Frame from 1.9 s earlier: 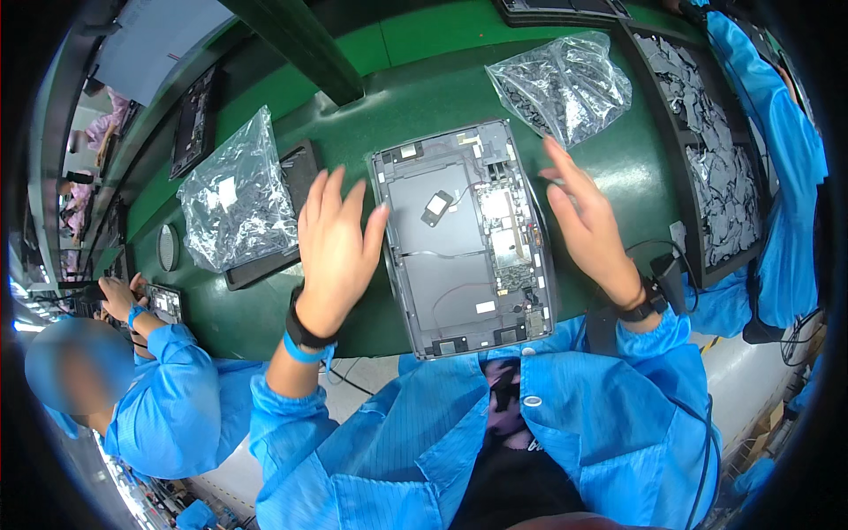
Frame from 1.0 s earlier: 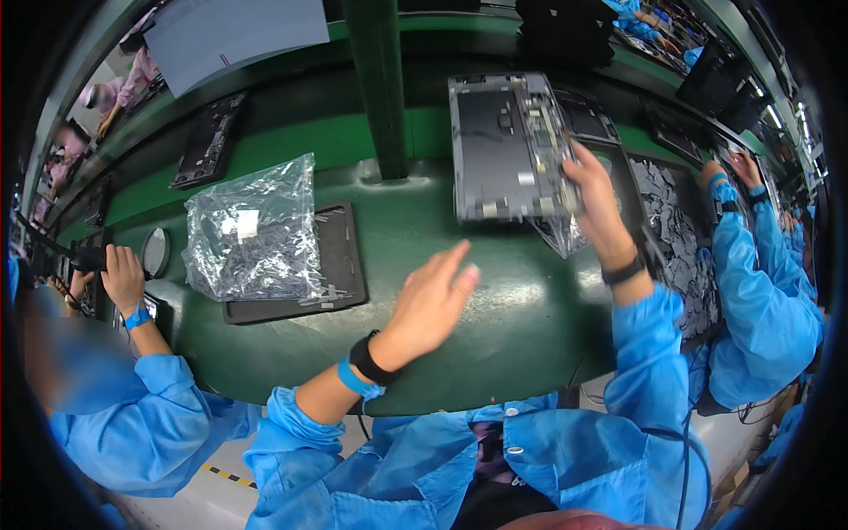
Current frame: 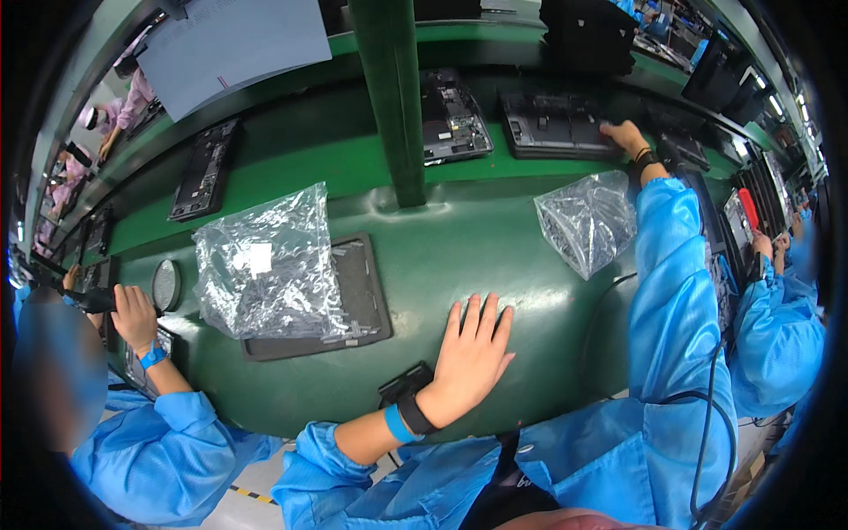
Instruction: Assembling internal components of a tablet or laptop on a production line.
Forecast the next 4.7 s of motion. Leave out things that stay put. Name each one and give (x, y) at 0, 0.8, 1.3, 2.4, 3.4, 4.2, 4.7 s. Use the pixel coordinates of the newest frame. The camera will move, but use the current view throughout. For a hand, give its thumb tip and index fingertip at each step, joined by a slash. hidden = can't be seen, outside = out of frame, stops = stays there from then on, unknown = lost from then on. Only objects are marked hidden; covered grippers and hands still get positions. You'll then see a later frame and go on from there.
open gray tablet chassis: (559, 126) (568, 226) (497, 350) (501, 365) stops
left hand: (506, 354)/(508, 309) (492, 218)/(497, 207) (426, 308)/(430, 294) (315, 298)/(311, 294) (361, 325)/(358, 319) (494, 286)/(501, 268) (497, 291)/(504, 278)
right hand: (600, 125)/(613, 133) (612, 276)/(612, 252) (622, 255)/(610, 238) (549, 223)/(548, 218) (564, 226)/(557, 216) (544, 272)/(543, 264) (556, 259)/(550, 253)

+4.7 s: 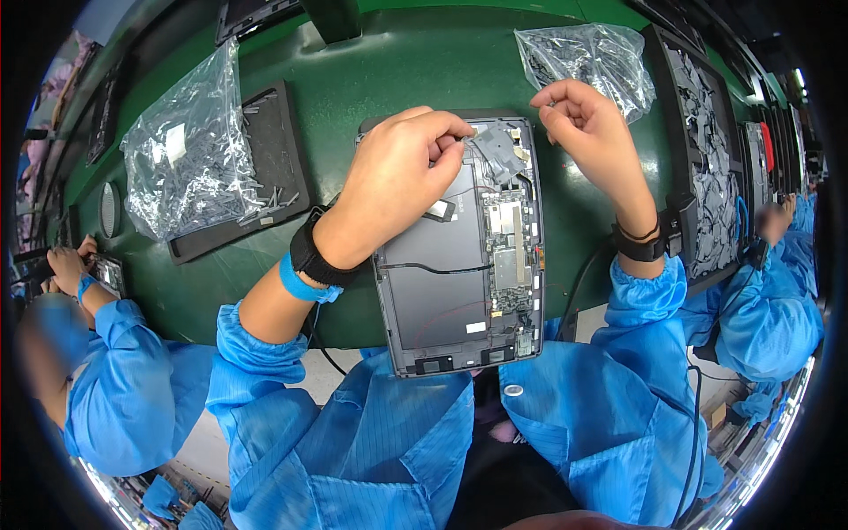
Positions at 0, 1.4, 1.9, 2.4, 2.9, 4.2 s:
right hand: (541, 114)/(533, 107) (555, 135)/(540, 126) (544, 123)/(540, 116) (527, 133)/(522, 107) (526, 134)/(522, 110) (518, 126)/(528, 125)

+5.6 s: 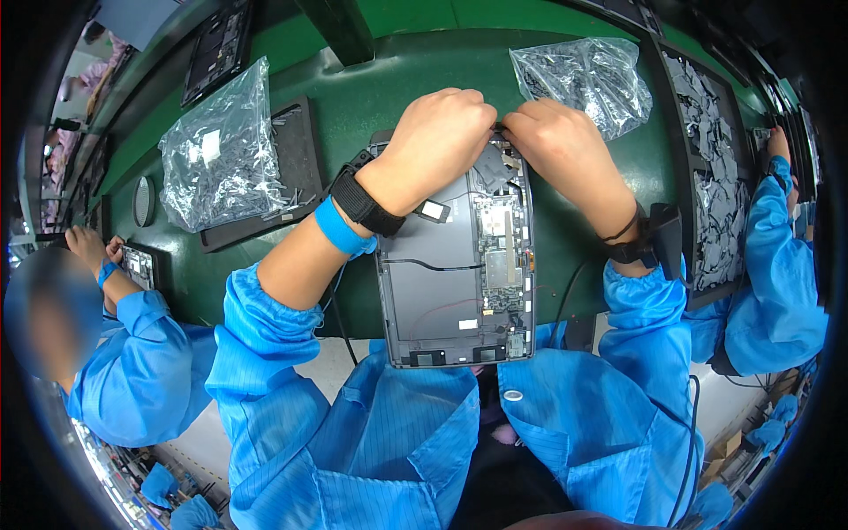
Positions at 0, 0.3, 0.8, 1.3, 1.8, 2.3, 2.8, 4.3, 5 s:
small gray cover plate: (492, 166) (492, 166) (492, 166) (484, 155) (499, 144) (502, 148) (505, 147) (505, 150) (509, 154)
left hand: (484, 133)/(480, 126) (480, 132)/(480, 127) (483, 134)/(479, 128) (477, 132)/(479, 123) (473, 130)/(479, 122) (478, 137)/(481, 131) (478, 143)/(480, 135) (477, 146)/(477, 142) (371, 220)/(353, 172)
right hand: (521, 139)/(521, 136) (519, 140)/(521, 136) (524, 138)/(528, 135) (520, 191)/(509, 174) (526, 188)/(514, 160) (517, 193)/(510, 165) (522, 194)/(513, 169) (522, 205)/(508, 166) (545, 228)/(555, 173)

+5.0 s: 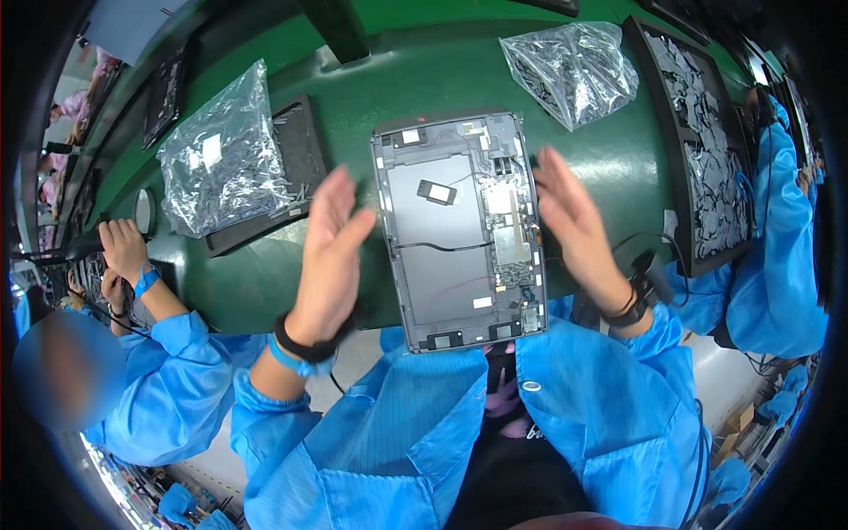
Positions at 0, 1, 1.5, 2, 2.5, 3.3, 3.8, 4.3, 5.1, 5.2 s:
open gray tablet chassis: (458, 235) outside outside (257, 18) stops
open gray tablet chassis: (543, 5) (543, 5) (543, 5) outside outside (492, 111) (459, 224) (464, 224) (455, 222) (455, 222)
small gray cover plate: hidden hidden hidden hidden hidden hidden hidden (476, 130) (487, 200) (487, 200)
left hand: (375, 207)/(353, 165) (500, 208)/(482, 149) (512, 245)/(506, 177) (512, 245)/(510, 175) (496, 150)/(500, 125) (406, 71)/(432, 70) (404, 205)/(403, 195) (446, 131)/(445, 120) (416, 191)/(419, 177) (414, 201)/(421, 178)
right hand: (542, 204)/(546, 150) outside outside outside outside (664, 105)/(664, 81) (507, 143)/(482, 113) (502, 153)/(491, 130) (534, 124)/(539, 110) (528, 79)/(532, 72)

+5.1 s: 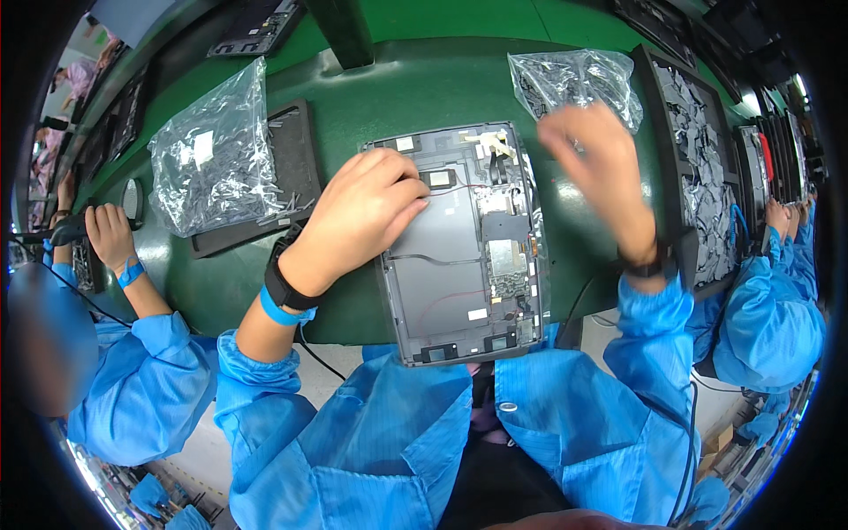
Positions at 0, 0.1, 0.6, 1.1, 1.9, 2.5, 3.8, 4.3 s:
left hand: (415, 209)/(420, 194) (413, 219)/(422, 196) (312, 199)/(310, 191) (290, 197)/(283, 191) (376, 124)/(374, 116) (434, 137)/(446, 133) (472, 133)/(466, 126) (472, 127)/(465, 124)
right hand: (542, 152)/(548, 138) (540, 104)/(544, 96) (539, 89)/(543, 87) (540, 115)/(536, 109) (515, 133)/(509, 120) (517, 121)/(513, 100) (503, 132)/(510, 128) (499, 130)/(511, 125)

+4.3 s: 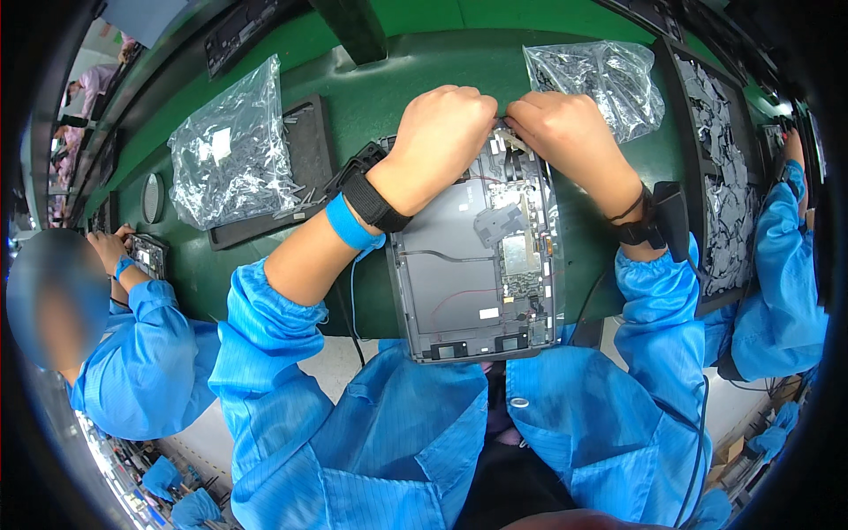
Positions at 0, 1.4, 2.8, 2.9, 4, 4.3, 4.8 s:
open gray tablet chassis: (476, 242) (476, 242) (476, 242) (476, 242) (476, 242) (474, 242) (537, 122)
small gray cover plate: (500, 224) (516, 140) (509, 136) (510, 137) (511, 143) (513, 131) hidden
left hand: (486, 123)/(480, 119) (503, 123)/(504, 116) (485, 129)/(504, 116) (484, 128)/(504, 116) (385, 209)/(361, 153) (404, 232)/(415, 213) (424, 130)/(454, 130)
right hand: (515, 126)/(526, 121) (541, 178)/(527, 159) (527, 173)/(522, 156) (527, 173)/(522, 157) (569, 209)/(568, 153) (554, 259)/(565, 197) (622, 150)/(610, 116)

